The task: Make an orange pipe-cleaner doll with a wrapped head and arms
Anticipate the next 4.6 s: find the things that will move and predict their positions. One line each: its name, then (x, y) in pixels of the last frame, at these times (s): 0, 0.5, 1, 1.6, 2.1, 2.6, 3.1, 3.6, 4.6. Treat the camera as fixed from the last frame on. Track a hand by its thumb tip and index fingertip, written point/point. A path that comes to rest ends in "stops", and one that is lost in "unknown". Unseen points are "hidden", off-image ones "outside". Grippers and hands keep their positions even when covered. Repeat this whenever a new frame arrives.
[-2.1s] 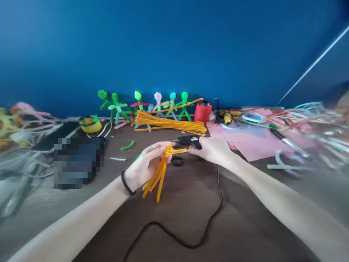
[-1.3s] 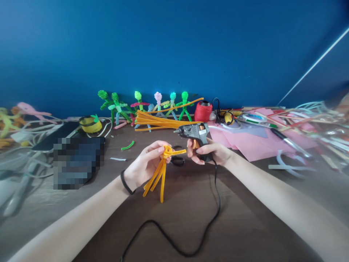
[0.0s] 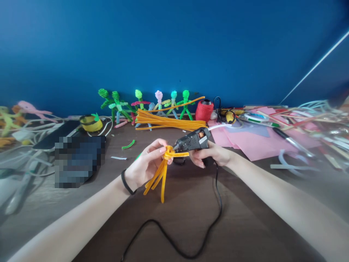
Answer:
black hot glue gun: (195, 140) (195, 141) (195, 140) (195, 140) (196, 131) (195, 135) (191, 139) (187, 137) (187, 137)
left hand: (168, 150)/(166, 148) (168, 150)/(166, 148) (169, 150)/(165, 148) (169, 150)/(165, 149) (169, 149)/(165, 149) (170, 150)/(166, 150) (169, 150)/(165, 150) (170, 151)/(167, 150) (173, 156)/(171, 155)
right hand: (194, 156)/(202, 163) (194, 157)/(201, 163) (195, 157)/(202, 164) (194, 157)/(201, 164) (191, 138)/(191, 146) (193, 139)/(202, 147) (197, 131)/(199, 144) (184, 154)/(186, 155) (185, 157)/(190, 157)

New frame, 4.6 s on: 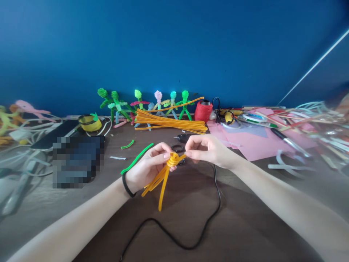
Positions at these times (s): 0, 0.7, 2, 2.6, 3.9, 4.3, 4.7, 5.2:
orange pipe-cleaner doll: (165, 170) (166, 172) (168, 175) (168, 177) (167, 176) (167, 176) (167, 175) (167, 173)
left hand: (172, 156)/(170, 155) (173, 157)/(171, 156) (178, 162)/(181, 159) (178, 164)/(183, 162) (180, 163)/(183, 159) (180, 162)/(183, 161) (179, 161)/(182, 161) (177, 158)/(180, 159)
right hand: (185, 157)/(190, 157) (186, 155)/(191, 158) (185, 156)/(187, 158) (182, 156)/(184, 159) (182, 155)/(183, 160) (181, 156)/(182, 160) (180, 156)/(181, 161) (186, 137)/(185, 151)

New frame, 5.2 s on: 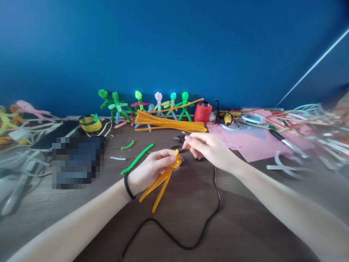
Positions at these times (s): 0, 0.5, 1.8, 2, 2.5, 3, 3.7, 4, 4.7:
orange pipe-cleaner doll: (167, 173) (163, 169) (160, 165) stops
left hand: (178, 159)/(180, 160) (172, 153)/(173, 156) (166, 150)/(166, 148) stops
right hand: (186, 138)/(185, 152) (187, 147)/(198, 153) (193, 151)/(191, 153) (191, 152)/(191, 154) (191, 152)/(192, 153) stops

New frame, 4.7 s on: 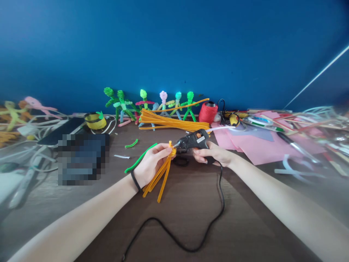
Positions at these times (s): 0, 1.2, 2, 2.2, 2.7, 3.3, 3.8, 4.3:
orange pipe-cleaner doll: (165, 164) (165, 165) (165, 166) (166, 167) (166, 169) (170, 175) stops
black hot glue gun: (195, 140) (201, 131) (198, 136) stops
left hand: (173, 150)/(172, 150) (172, 149)/(170, 150) (173, 149)/(171, 151) (173, 150)/(172, 151) (175, 152)/(175, 152) (186, 163)/(186, 161) (184, 160)/(184, 160) (181, 157)/(181, 158)
right hand: (195, 154)/(198, 155) (198, 142)/(198, 142) (195, 142)/(206, 149) (196, 142)/(206, 149) (191, 141)/(189, 144) (181, 156)/(184, 156) (181, 157)/(183, 155) (180, 161)/(184, 155)

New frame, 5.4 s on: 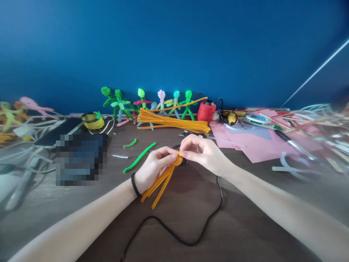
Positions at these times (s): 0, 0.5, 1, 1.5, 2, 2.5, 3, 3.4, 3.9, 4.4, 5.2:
left hand: (179, 156)/(179, 156) (179, 156)/(180, 156) (179, 157)/(181, 158) (179, 157)/(182, 160) stops

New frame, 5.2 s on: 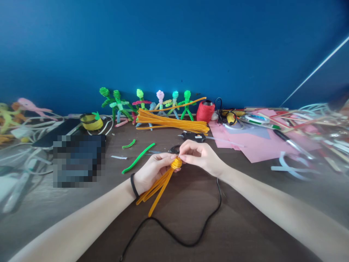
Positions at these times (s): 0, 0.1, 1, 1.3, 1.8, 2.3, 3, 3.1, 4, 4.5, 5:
orange pipe-cleaner doll: (166, 176) (166, 176) (166, 176) (166, 177) (166, 174) (165, 174) (165, 173) (166, 172) (169, 159) (162, 164) (161, 163)
left hand: (179, 158)/(181, 163) (179, 157)/(181, 163) (180, 158)/(181, 164) (179, 158)/(181, 164) (182, 161)/(183, 158) (181, 161)/(184, 160) (180, 160)/(183, 155) (179, 159)/(182, 153) (175, 149)/(173, 134) (166, 141)/(172, 136) (165, 139)/(170, 136)
right hand: (182, 158)/(181, 159) (182, 159)/(181, 159) (181, 161)/(183, 160) (181, 161)/(182, 159) (181, 157)/(181, 155) (181, 159)/(180, 158) (181, 158)/(179, 157) (182, 157)/(179, 154) (179, 157)/(172, 155) (183, 156)/(170, 152) (187, 152)/(178, 154)

